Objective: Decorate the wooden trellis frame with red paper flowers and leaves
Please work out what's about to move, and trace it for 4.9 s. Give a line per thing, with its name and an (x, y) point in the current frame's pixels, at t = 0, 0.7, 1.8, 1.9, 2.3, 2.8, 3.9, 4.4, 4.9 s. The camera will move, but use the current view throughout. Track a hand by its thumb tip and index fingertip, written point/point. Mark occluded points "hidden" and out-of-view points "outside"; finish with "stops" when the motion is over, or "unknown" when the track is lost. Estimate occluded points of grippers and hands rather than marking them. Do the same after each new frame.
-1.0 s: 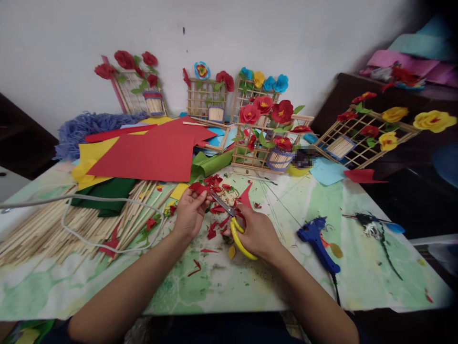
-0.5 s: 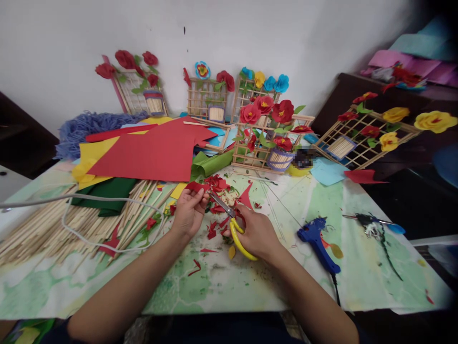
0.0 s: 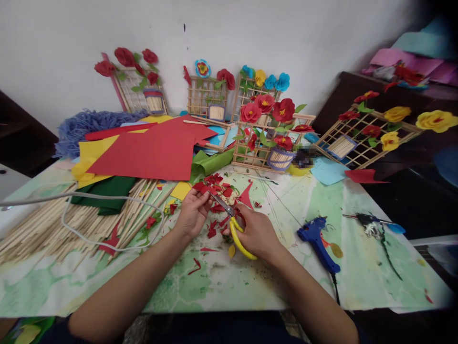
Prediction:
small red paper piece: (203, 189) (204, 189) (206, 192) (207, 194) (212, 197) stops
left hand: (211, 193)/(204, 190) (214, 195)/(207, 191) (208, 191)/(206, 193) (210, 192)/(208, 192) (217, 195)/(216, 194) (213, 194)/(212, 193) stops
right hand: (227, 226)/(233, 208) (227, 225)/(232, 210) (227, 226)/(234, 214) (227, 228)/(234, 213) (227, 227)/(233, 213) (227, 227)/(233, 214) (225, 229)/(231, 214) (227, 227)/(229, 218) (230, 223)/(233, 213)

